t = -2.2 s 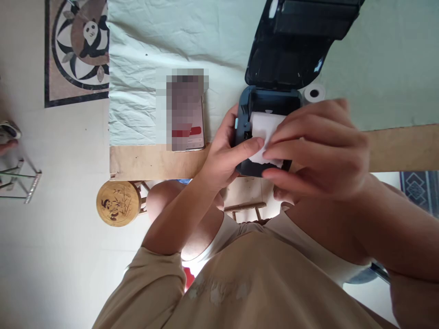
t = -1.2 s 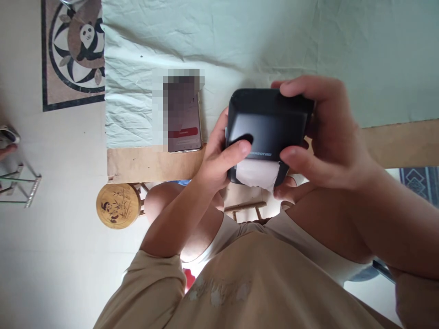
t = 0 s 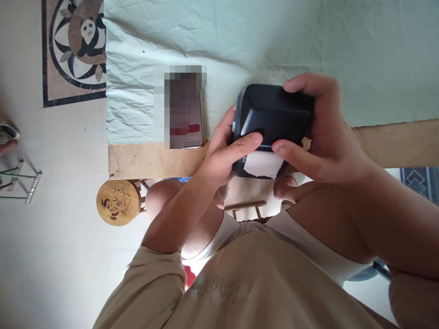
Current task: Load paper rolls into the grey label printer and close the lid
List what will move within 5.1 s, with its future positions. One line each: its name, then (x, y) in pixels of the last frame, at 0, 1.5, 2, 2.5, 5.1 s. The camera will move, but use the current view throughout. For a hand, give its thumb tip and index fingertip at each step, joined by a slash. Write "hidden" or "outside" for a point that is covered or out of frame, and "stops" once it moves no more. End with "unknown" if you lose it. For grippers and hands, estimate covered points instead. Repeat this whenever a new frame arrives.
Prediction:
left hand: (258, 128)/(263, 117) (272, 142)/(262, 114) (274, 143)/(263, 116) (273, 145)/(264, 113) (255, 114)/(267, 104)
right hand: (273, 148)/(282, 92) (283, 146)/(273, 149) (283, 149)/(272, 151) unknown

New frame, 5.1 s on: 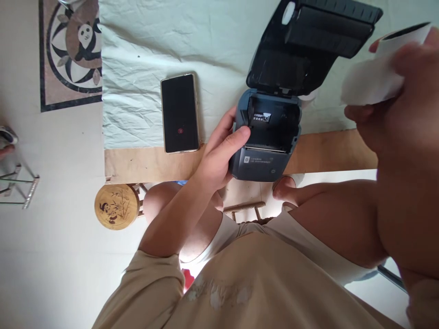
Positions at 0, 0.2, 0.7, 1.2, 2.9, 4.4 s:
grey label printer: (266, 135) (266, 135) (266, 135) (259, 130) (262, 135) (264, 131)
thin white paper roll with wide core: (391, 62) (377, 71) (360, 79) (356, 77) stops
thick white paper roll with narrow core: (309, 96) (309, 96) (309, 96) (300, 96) hidden (268, 135)
left hand: (247, 119)/(259, 108) (247, 121)/(257, 109) (248, 121)/(256, 109) (232, 112)/(247, 108) (244, 127)/(252, 108) (261, 155)/(240, 97)
right hand: (381, 59)/(357, 58) (348, 87)/(354, 67) (327, 105)/(352, 63) (288, 117)/(290, 78) unknown

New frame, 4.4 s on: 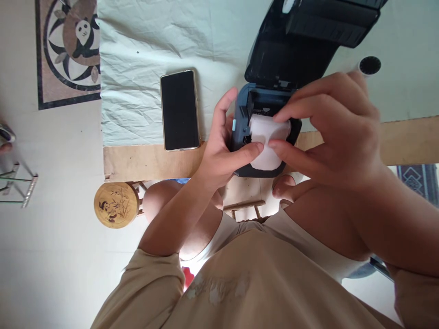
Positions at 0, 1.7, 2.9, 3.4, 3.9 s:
left hand: (262, 152)/(241, 93) (260, 160)/(245, 97) (241, 117)/(252, 104) (223, 108)/(243, 120) (251, 117)/(258, 103)
right hand: (274, 140)/(279, 123) (325, 111)/(336, 60) (272, 143)/(279, 85) (270, 155)/(280, 78) unknown

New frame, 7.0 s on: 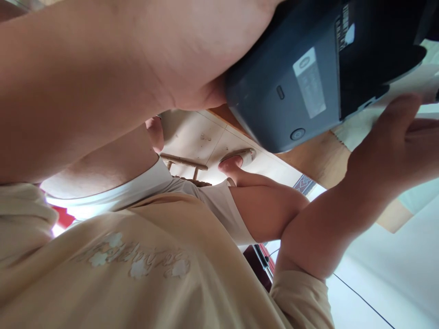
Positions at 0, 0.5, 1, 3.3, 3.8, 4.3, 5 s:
grey label printer: hidden hidden (331, 56) (304, 75) (353, 54) (375, 48) hidden
thin white paper roll with wide core: (408, 86) (408, 86) (411, 88) hidden hidden (361, 51) (321, 65)

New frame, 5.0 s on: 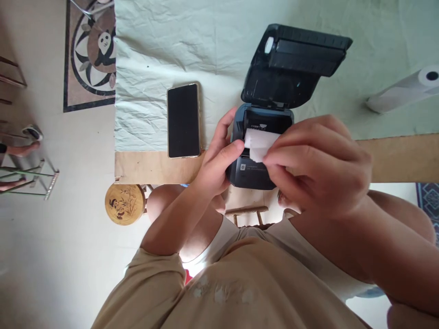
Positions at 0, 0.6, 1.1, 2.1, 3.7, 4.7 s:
left hand: (238, 137)/(247, 114) (250, 153)/(243, 113) (257, 166)/(246, 112) (250, 148)/(250, 131) (229, 129)/(249, 137) (243, 132)/(259, 132)
right hand: (269, 162)/(269, 165) (268, 159)/(267, 154) unknown

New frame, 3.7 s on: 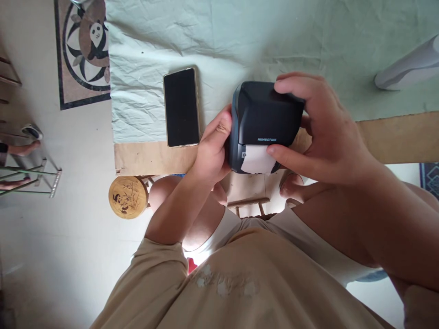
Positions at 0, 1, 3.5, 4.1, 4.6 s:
thin white paper roll with wide core: hidden (266, 123) (323, 82) stops
thick white paper roll with narrow core: (410, 68) hidden hidden hidden (279, 118)
left hand: (228, 110)/(250, 118) (243, 110)/(260, 112) (239, 116)/(258, 116) (238, 114)/(256, 116) (238, 116)/(252, 117)
right hand: (272, 149)/(270, 93) (312, 91)/(305, 93) unknown

